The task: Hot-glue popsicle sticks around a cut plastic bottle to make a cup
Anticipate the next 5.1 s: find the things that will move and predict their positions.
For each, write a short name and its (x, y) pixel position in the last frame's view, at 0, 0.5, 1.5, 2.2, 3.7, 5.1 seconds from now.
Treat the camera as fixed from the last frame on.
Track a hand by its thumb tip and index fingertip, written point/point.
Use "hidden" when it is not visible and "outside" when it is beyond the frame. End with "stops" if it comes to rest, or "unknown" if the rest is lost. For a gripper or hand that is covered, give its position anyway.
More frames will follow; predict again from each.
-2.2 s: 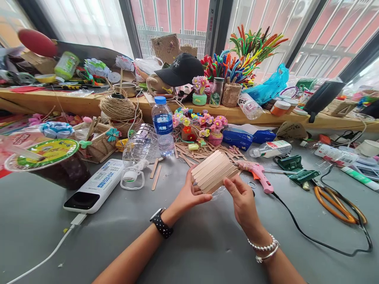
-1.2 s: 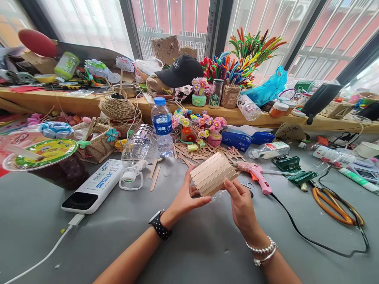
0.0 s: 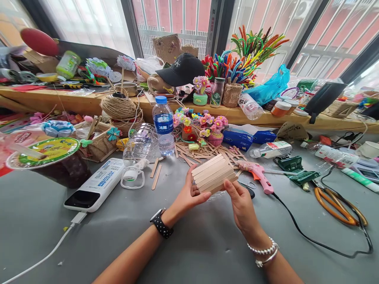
left hand: (210, 192)/(197, 164) (209, 192)/(197, 164) (209, 191)/(200, 165) (207, 192)/(199, 166) (207, 194)/(202, 171) (204, 189)/(197, 164)
right hand: (225, 182)/(220, 189) (225, 183)/(217, 184) (217, 190)/(212, 190) (216, 190)/(210, 191) (216, 192)/(211, 191) (225, 186)/(220, 195)

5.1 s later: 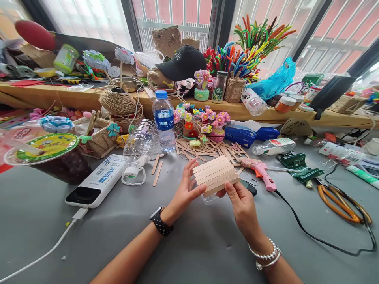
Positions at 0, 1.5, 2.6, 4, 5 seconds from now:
cut plastic bottle with glued popsicle sticks: (215, 177) (215, 178) (215, 177) (207, 176) (205, 176)
left hand: (205, 186)/(198, 161) (209, 190)/(200, 163) (212, 191)/(201, 165) (209, 185)/(200, 172) (206, 185)/(195, 168)
right hand: (227, 183)/(221, 192) (222, 187)/(218, 191) (226, 184)/(235, 166) (215, 187)/(227, 164) (207, 197)/(217, 156)

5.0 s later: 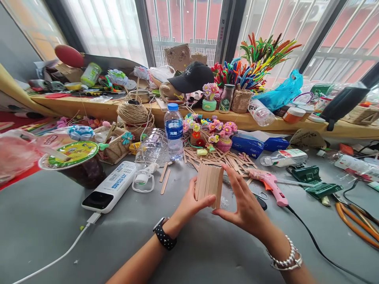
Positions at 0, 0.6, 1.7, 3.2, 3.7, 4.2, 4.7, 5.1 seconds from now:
cut plastic bottle with glued popsicle sticks: (213, 187) (213, 187) (213, 187) (219, 183) (218, 183) (221, 191) stops
left hand: (215, 197)/(203, 178) (216, 197)/(204, 178) (215, 195)/(204, 177) (212, 201)/(199, 167) (209, 200)/(196, 168) (206, 205)/(201, 172) (205, 205)/(201, 173) (207, 199)/(203, 172)
right hand: (216, 209)/(227, 168) (213, 210)/(224, 168) (214, 209)/(218, 167) (237, 189)/(244, 195) (236, 191)/(235, 202) (243, 200)/(236, 215) (241, 202)/(236, 217) (242, 195)/(236, 210)

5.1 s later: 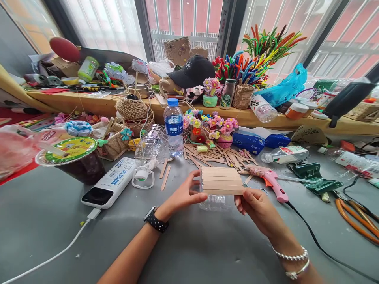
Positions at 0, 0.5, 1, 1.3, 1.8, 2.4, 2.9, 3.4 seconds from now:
cut plastic bottle with glued popsicle sticks: (220, 186) (217, 186) (216, 186) (216, 182) (215, 183) (214, 180) (218, 184) (220, 187)
left hand: (207, 195)/(203, 168) (205, 197)/(202, 166) (206, 195)/(201, 167) (208, 198)/(199, 166) (206, 200)/(198, 167) (210, 199)/(196, 171) (213, 209)/(201, 163) (211, 207)/(204, 165)
right hand: (243, 191)/(236, 206) (239, 191)/(234, 206) (237, 189)/(233, 204) (237, 190)/(235, 202) (236, 192)/(234, 205) (221, 202)/(224, 177) (214, 205)/(238, 173) (214, 209)/(244, 172)

